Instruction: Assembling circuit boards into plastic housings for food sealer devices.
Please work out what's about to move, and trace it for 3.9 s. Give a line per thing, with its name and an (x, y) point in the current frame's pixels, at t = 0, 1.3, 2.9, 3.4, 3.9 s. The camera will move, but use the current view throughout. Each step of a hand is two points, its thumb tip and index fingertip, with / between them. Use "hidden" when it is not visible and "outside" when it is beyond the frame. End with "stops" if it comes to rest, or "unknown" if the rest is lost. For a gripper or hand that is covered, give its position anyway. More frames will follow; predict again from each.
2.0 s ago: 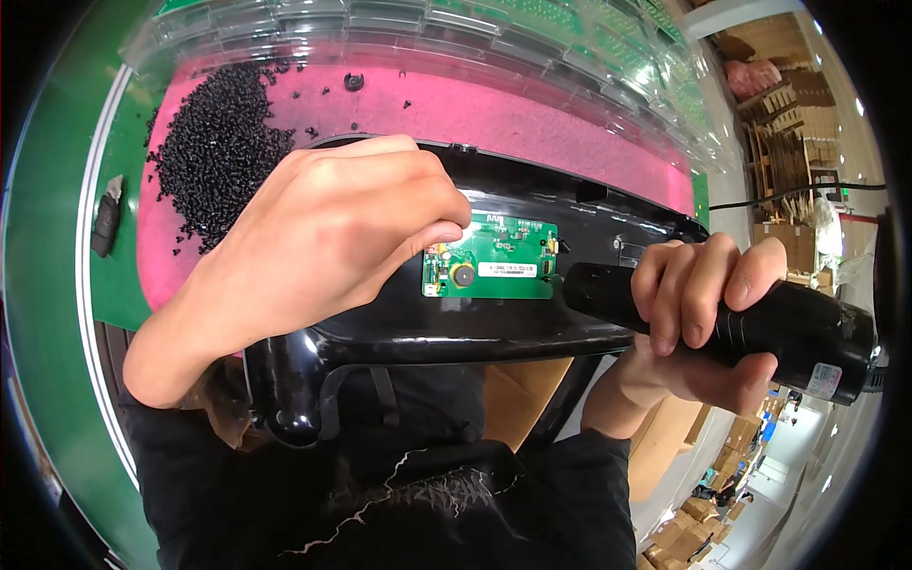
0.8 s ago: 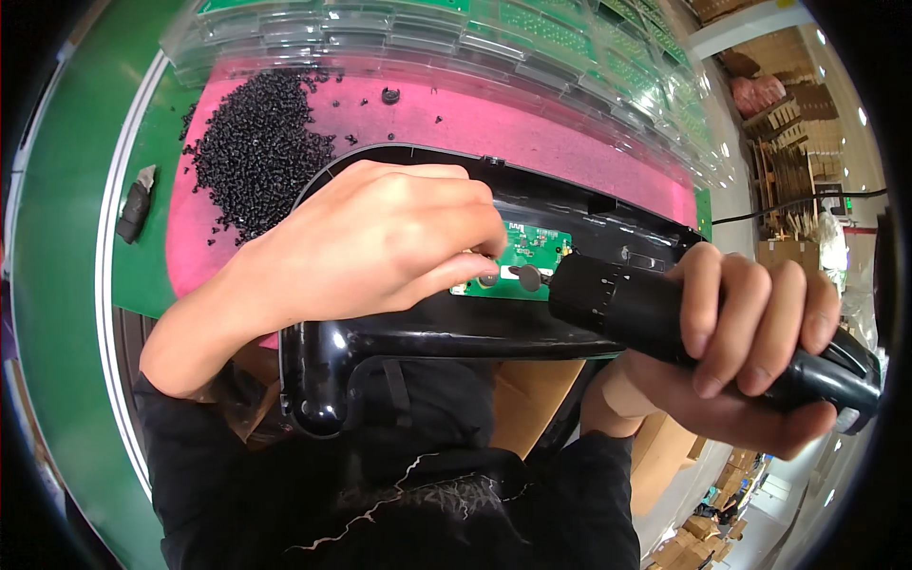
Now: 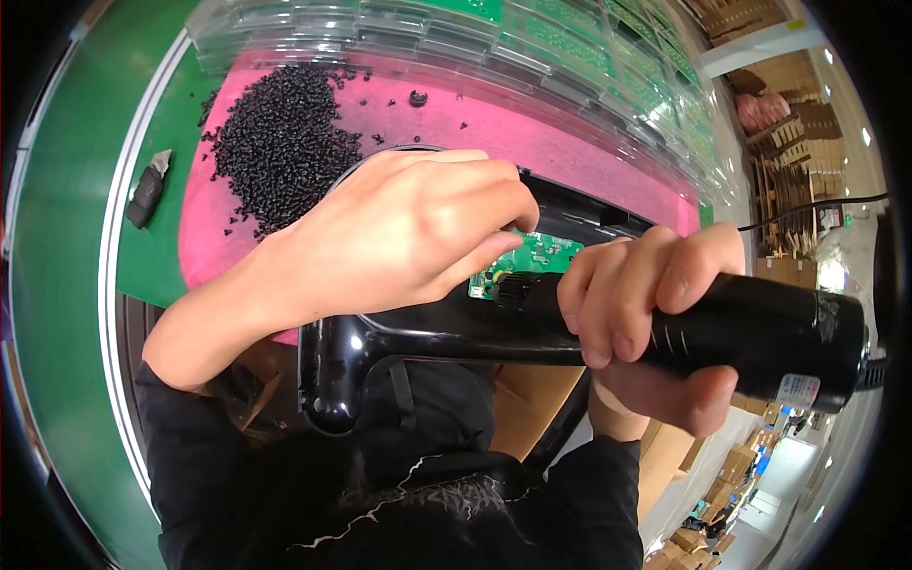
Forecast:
black electric screwdriver: (691, 325) (687, 269) (671, 187) stops
black plastic housing with circuit board: (477, 313) (477, 313) hidden (27, 211) (43, 293)
black plastic housing: hidden hidden (516, 369) (524, 377) (669, 469)
left hand: (496, 240)/(504, 220) (469, 157)/(497, 113) unknown
right hand: (732, 421)/(683, 276) (747, 283)/(674, 205) (504, 392)/(524, 402) (533, 410)/(529, 415) (665, 478)/(660, 467)

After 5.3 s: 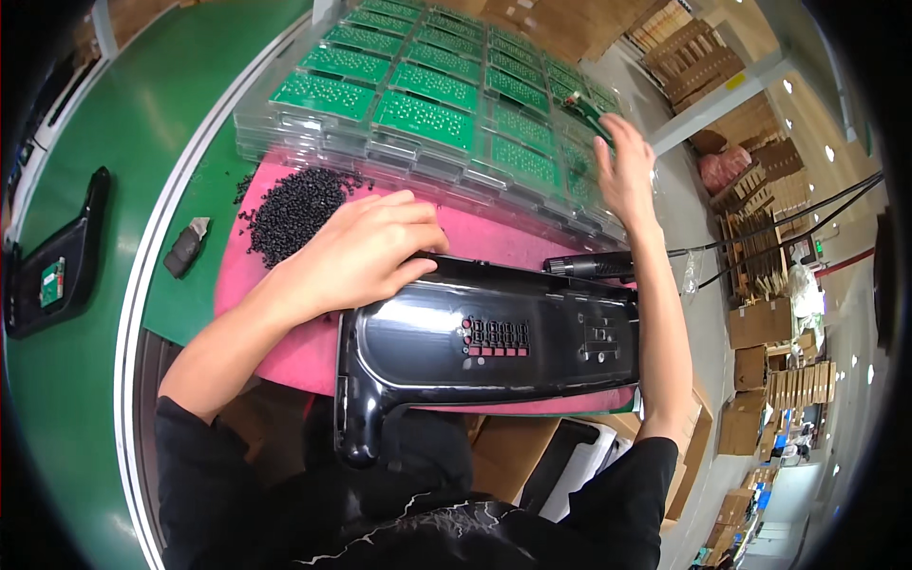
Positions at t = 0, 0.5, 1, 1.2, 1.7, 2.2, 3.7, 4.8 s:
black electric screwdriver: (613, 265) (613, 265) (613, 265) (613, 265) (613, 265) (613, 265) (613, 265) (629, 242)
green circuit board: (591, 117) (560, 256) (556, 339) (516, 376) (503, 331) stops
left hand: (427, 268)/(433, 247) (444, 249)/(523, 187) (484, 340)/(512, 274) (445, 382)/(469, 325) (440, 359)/(446, 300) (441, 355)/(446, 298) (444, 364)/(454, 297) (373, 228)/(388, 192)
right hand: (596, 146)/(603, 122) (599, 269)/(591, 229) (591, 371)/(616, 338) (536, 444)/(562, 370) (537, 364)/(548, 318) (536, 365)/(549, 317) (537, 366)/(547, 318) (670, 241)/(716, 231)

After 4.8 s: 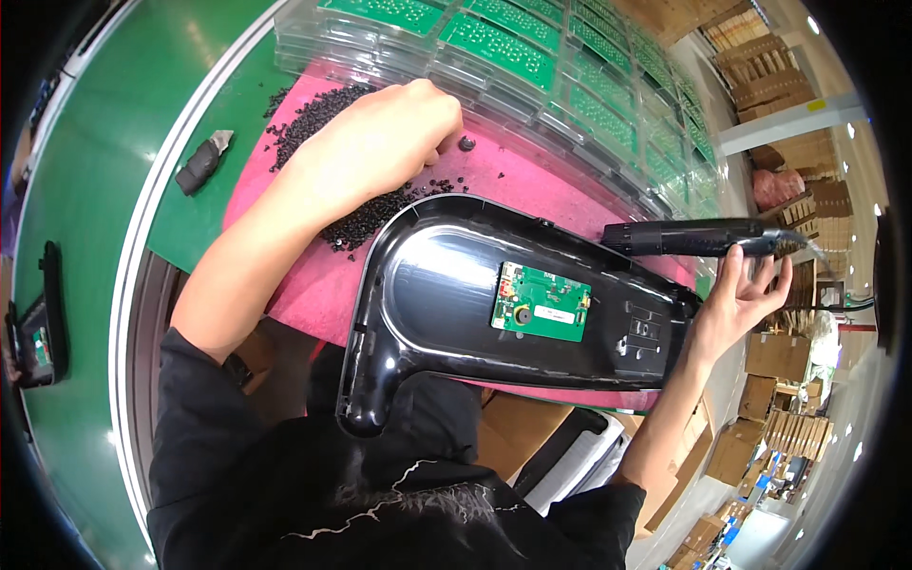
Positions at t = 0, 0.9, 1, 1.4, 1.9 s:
black electric screwdriver: (694, 238) (713, 295) (714, 321) (721, 387) (725, 386)
left hand: (420, 163)/(443, 127) (508, 169)/(522, 160) (555, 249)/(572, 239) (561, 269)/(576, 255) (559, 298)/(578, 279)
right hand: (736, 249)/(781, 254) (799, 311)/(781, 257) (804, 341)/(786, 291) (789, 472)/(793, 409) (777, 483)/(788, 410)

